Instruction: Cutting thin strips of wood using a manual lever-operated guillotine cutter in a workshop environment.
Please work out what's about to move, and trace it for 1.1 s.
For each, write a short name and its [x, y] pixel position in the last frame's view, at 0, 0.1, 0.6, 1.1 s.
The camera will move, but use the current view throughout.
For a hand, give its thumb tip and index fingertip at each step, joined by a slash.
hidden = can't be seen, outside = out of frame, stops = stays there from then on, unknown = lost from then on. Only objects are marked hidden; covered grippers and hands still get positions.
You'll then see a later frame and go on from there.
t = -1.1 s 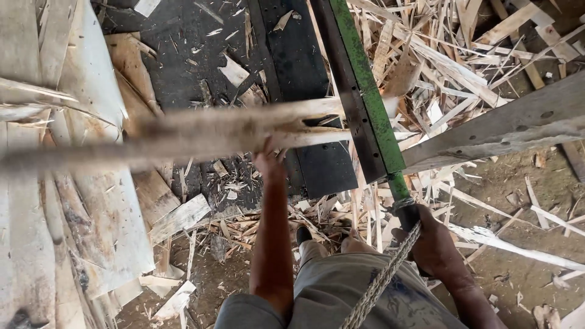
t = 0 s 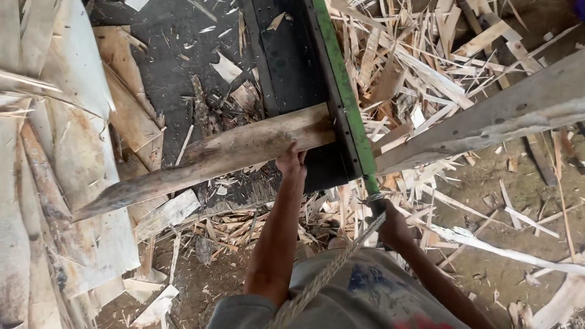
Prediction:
long tapered wood veneer strip: [219, 155] [219, 157] [293, 121] [262, 159]
green guillotine cutter lever with blade: [347, 105] [349, 104] [353, 94] [355, 95]
left hand: [295, 144]/[294, 143] [289, 146]/[289, 144] [282, 179]/[281, 173] [216, 189]/[216, 184]
right hand: [368, 220]/[382, 203] [373, 221]/[383, 207] [379, 222]/[387, 205] [383, 220]/[393, 201]

